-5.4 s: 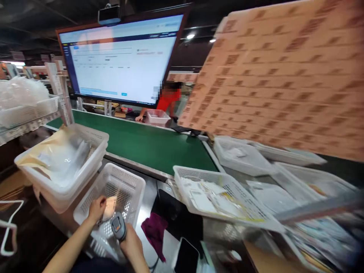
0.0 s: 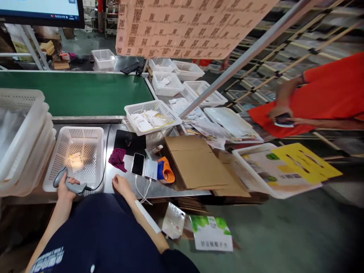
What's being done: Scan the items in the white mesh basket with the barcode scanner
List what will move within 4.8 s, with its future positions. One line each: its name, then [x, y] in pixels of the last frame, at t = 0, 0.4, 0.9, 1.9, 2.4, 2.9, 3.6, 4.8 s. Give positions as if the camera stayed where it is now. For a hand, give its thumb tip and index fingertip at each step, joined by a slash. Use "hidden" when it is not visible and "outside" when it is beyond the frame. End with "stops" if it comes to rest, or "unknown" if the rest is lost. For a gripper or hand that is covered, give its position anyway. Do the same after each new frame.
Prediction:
gray handheld barcode scanner: [66, 181] [66, 182] [68, 181] [68, 182] [80, 177] [88, 166] [90, 156] hidden
black scanner cable: [93, 190] [93, 192] [93, 191] [94, 192] [102, 192] hidden hidden hidden
right hand: [114, 180]/[114, 181] [112, 177]/[113, 180] [112, 178]/[113, 180] [112, 177]/[113, 180] [84, 171]/[85, 167] [85, 174]/[90, 171] [94, 164]/[94, 163] unknown

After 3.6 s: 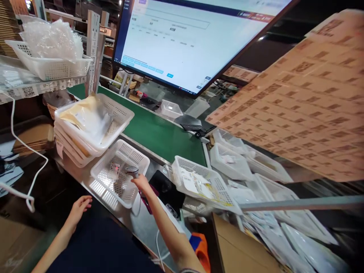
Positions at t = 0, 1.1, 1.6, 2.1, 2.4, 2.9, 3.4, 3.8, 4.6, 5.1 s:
gray handheld barcode scanner: [133, 171] hidden [162, 206] [165, 215] [168, 224] [175, 222] [182, 219] [187, 218] [175, 214] [194, 229]
black scanner cable: hidden hidden hidden hidden [124, 206] [166, 234] [171, 225] [145, 218] [138, 217] [135, 216]
left hand: [91, 199]/[91, 198] outside unknown

